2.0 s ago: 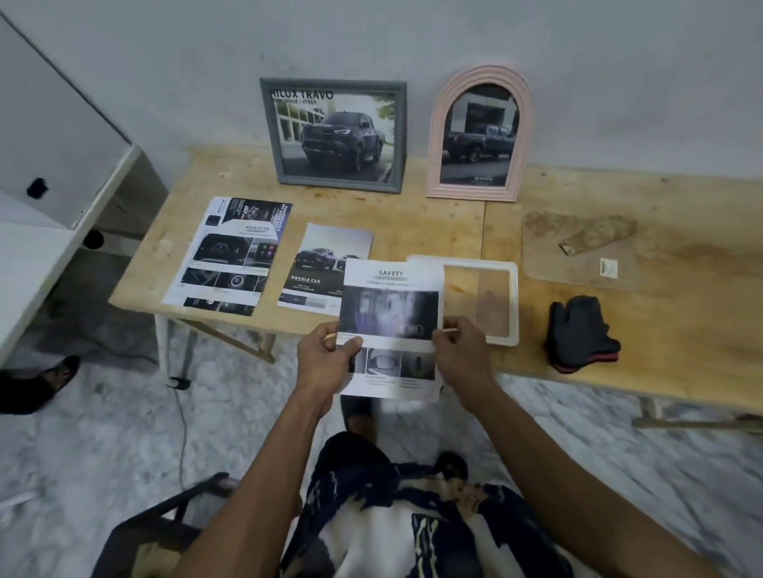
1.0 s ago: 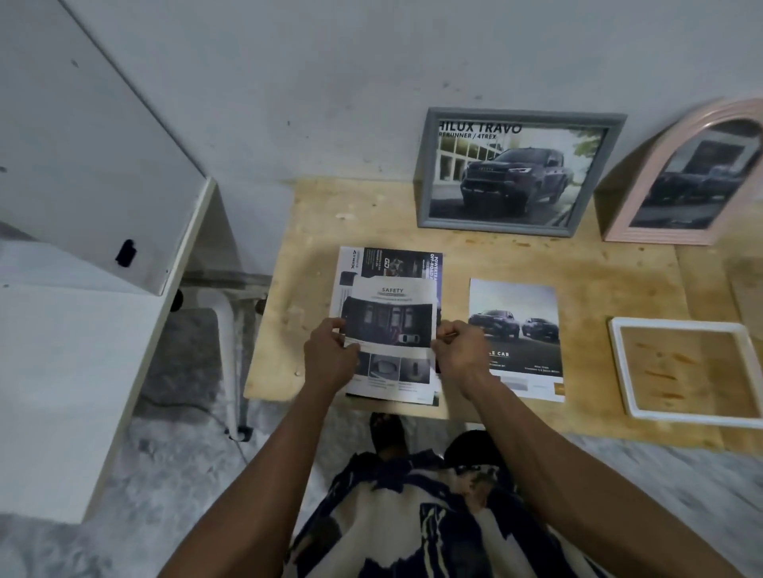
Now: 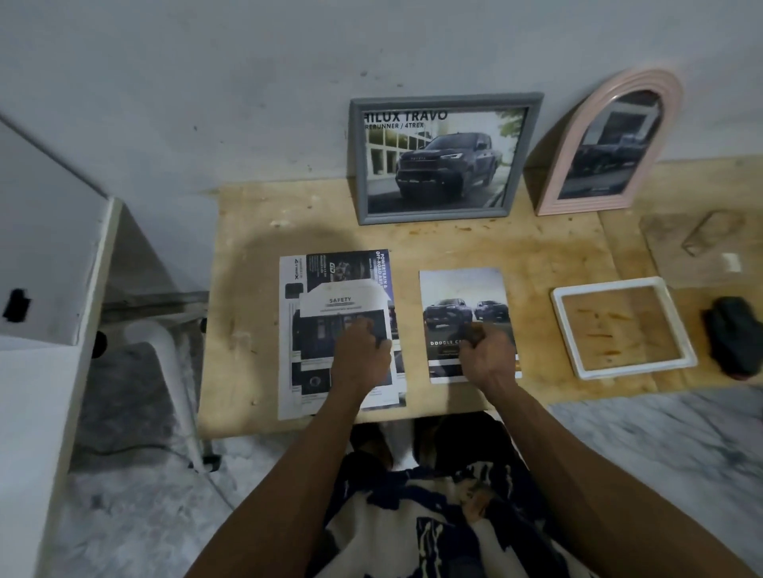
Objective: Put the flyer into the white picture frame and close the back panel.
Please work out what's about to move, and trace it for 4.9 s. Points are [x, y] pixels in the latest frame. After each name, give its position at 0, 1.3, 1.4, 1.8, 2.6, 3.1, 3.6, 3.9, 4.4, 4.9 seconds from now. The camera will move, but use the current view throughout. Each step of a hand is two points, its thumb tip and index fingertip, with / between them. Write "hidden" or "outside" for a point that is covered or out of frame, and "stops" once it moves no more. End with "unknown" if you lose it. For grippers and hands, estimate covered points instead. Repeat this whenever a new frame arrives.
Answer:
Double Cab pickup truck flyer: [466, 322] [504, 355] [512, 360] [585, 362] [633, 339] [614, 327] [604, 328] [601, 329] [602, 330] [616, 329]
left hand: [385, 344]/[381, 343] [497, 368]/[483, 362] [510, 383]/[493, 377] [611, 402]/[615, 399] [627, 352]/[600, 339] [597, 344]/[576, 323] [592, 344]/[570, 322] [600, 348]/[565, 316] [605, 361]/[565, 309] [643, 324]/[586, 276]
right hand: [469, 345]/[464, 335] [559, 347]/[556, 336] [575, 358]/[583, 344] [652, 393]/[654, 361] [716, 339]/[711, 321] [696, 326]/[683, 309] [689, 328]/[675, 311] [675, 329]/[667, 300] [667, 332]/[673, 302] [698, 307]/[704, 285]

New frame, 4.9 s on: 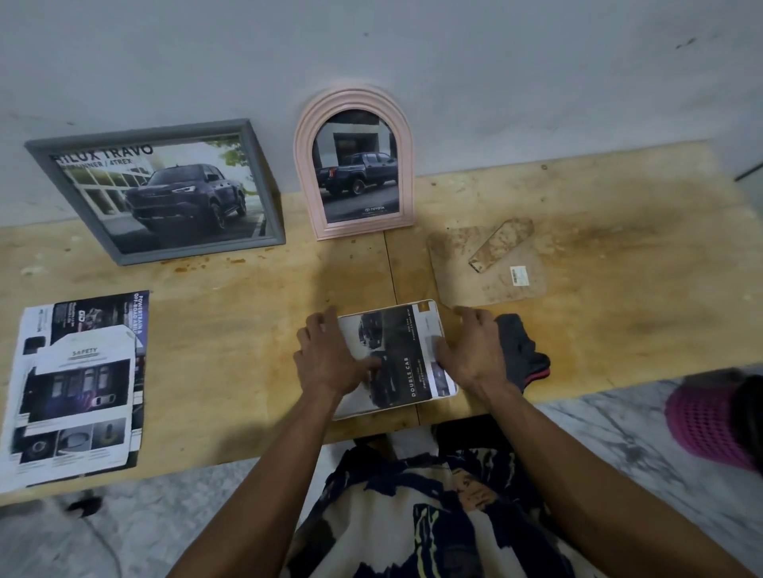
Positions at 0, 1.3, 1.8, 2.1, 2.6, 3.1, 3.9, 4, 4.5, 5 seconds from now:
Double Cab pickup truck flyer: [390, 358] [341, 356] [341, 356] [341, 356] [341, 356] [341, 356] hidden hidden hidden hidden
brown frame back panel: [486, 263] [490, 270] [420, 350] [426, 358] [423, 346] [392, 357] [384, 361] stops
left hand: [383, 359]/[333, 308] [468, 270]/[430, 261] [390, 362]/[364, 356] [345, 376]/[324, 367] [330, 389]/[331, 380] [322, 384]/[324, 377] [374, 383]/[328, 344] [377, 392]/[328, 344] [373, 394]/[329, 339] [349, 405]/[334, 341]
right hand: [440, 335]/[457, 309] [528, 236]/[540, 248] [443, 324]/[470, 310] [450, 339]/[479, 321] [438, 323]/[471, 312] [408, 334]/[441, 336] [407, 357]/[415, 323] [404, 364]/[412, 322] [414, 382]/[410, 323] [432, 382]/[415, 327]

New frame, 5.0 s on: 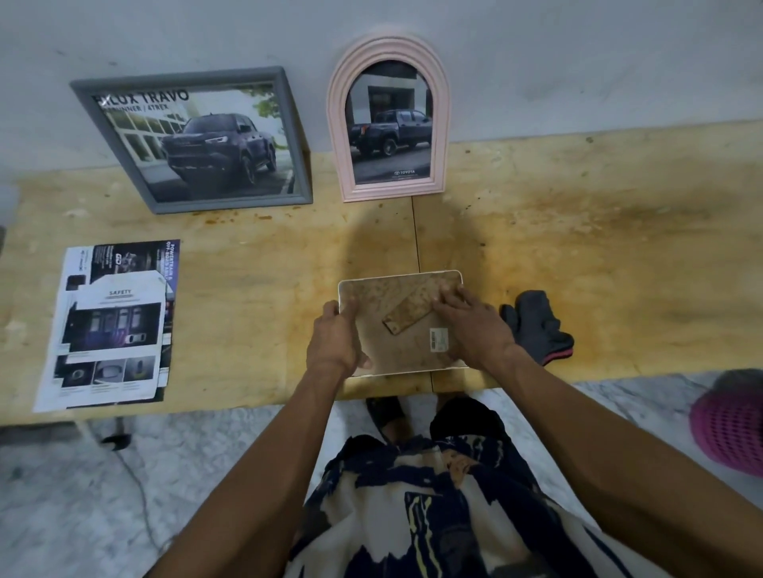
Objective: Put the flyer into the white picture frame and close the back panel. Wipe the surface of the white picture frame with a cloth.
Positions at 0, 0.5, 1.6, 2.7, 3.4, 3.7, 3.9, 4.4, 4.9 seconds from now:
Double Cab pickup truck flyer: hidden hidden [397, 253] [412, 309] stops
white picture frame: [402, 324] [404, 325] [397, 253] [412, 309] stops
dark cloth with red trim: [538, 328] [538, 328] [538, 328] [538, 328] [533, 319] [503, 297] [477, 285] [436, 270] [435, 276]
left hand: [365, 364]/[355, 302] [355, 353]/[355, 355] [344, 261]/[328, 252] [375, 333]/[370, 305] [375, 336]/[373, 306] [369, 326]/[374, 316] [363, 307]/[353, 293] [365, 297]/[353, 276] [364, 298]/[354, 275]
right hand: [449, 351]/[437, 295] [417, 376]/[418, 311] [462, 249]/[457, 231] [460, 314]/[455, 321] [521, 344]/[532, 308] [504, 290]/[512, 286] [485, 269]/[485, 280] [431, 282]/[441, 259] [417, 286]/[422, 258]

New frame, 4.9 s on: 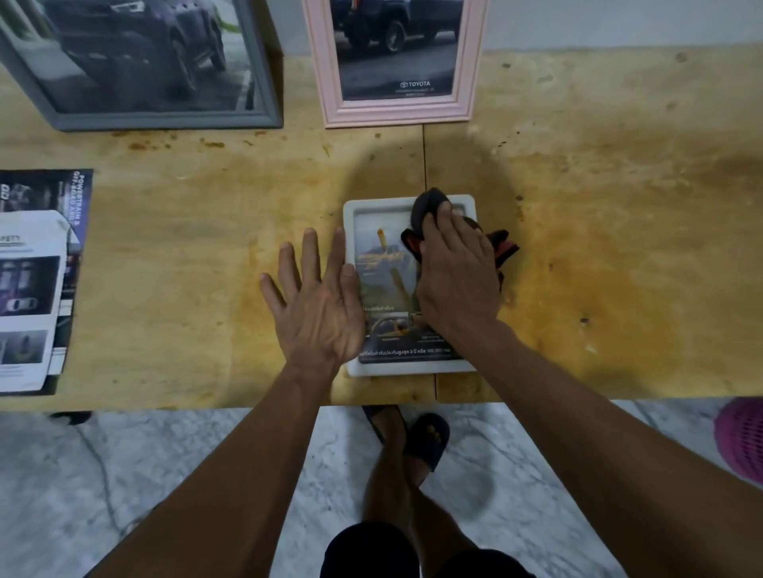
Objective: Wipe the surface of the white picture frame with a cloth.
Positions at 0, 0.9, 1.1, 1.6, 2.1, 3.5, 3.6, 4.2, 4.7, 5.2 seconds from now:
dark cloth with red trim: [451, 238] [422, 323] [428, 348] [435, 342] [416, 261] [444, 279] [445, 298] [460, 368] [453, 259] [388, 276]
right hand: [424, 252]/[434, 212] [384, 338]/[366, 311] [383, 361]/[367, 346] [432, 337]/[427, 323] [405, 272]/[390, 244] [444, 289]/[435, 252] [442, 305]/[436, 272] [449, 321]/[438, 301] [442, 249]/[442, 228] [365, 253]/[361, 245]

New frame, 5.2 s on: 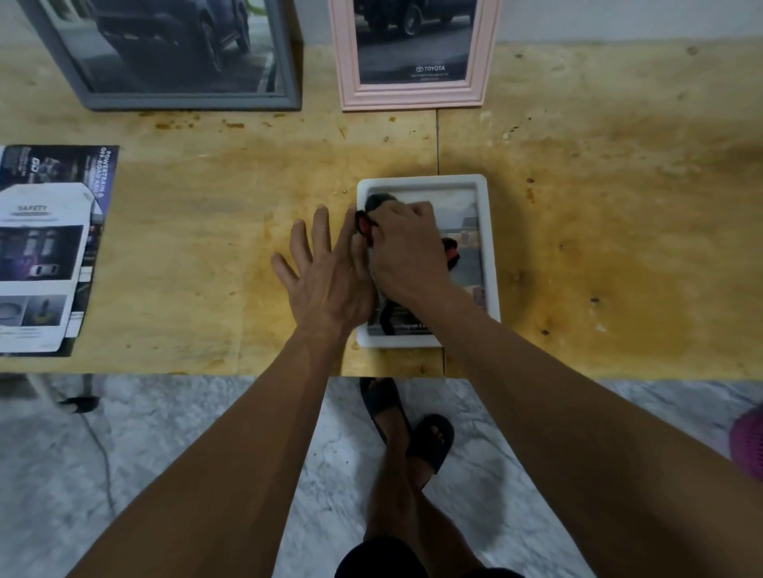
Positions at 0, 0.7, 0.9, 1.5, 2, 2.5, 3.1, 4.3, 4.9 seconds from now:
Double Cab pickup truck flyer: [459, 261] [459, 261] [459, 261] [459, 261] [459, 261] [459, 261] [459, 261] [563, 128] outside
white picture frame: [427, 261] [427, 261] [427, 261] [427, 261] [427, 261] [427, 261] [427, 261] [530, 155] outside
dark cloth with red trim: [399, 244] [435, 275] [394, 291] [402, 323] [501, 314] [580, 292] [567, 303] stops
left hand: [355, 237]/[350, 207] [363, 236]/[351, 206] [362, 235]/[352, 206] [361, 235]/[351, 204] [360, 235]/[350, 206] [362, 234]/[352, 207] [360, 235]/[348, 222] [444, 124]/[436, 86] outside
right hand: [377, 226]/[373, 221] [423, 291]/[418, 257] [379, 307]/[373, 298] [395, 338]/[370, 314] [490, 327]/[484, 328] [535, 295]/[570, 257] [506, 271]/[517, 255] [640, 159]/[624, 143] outside

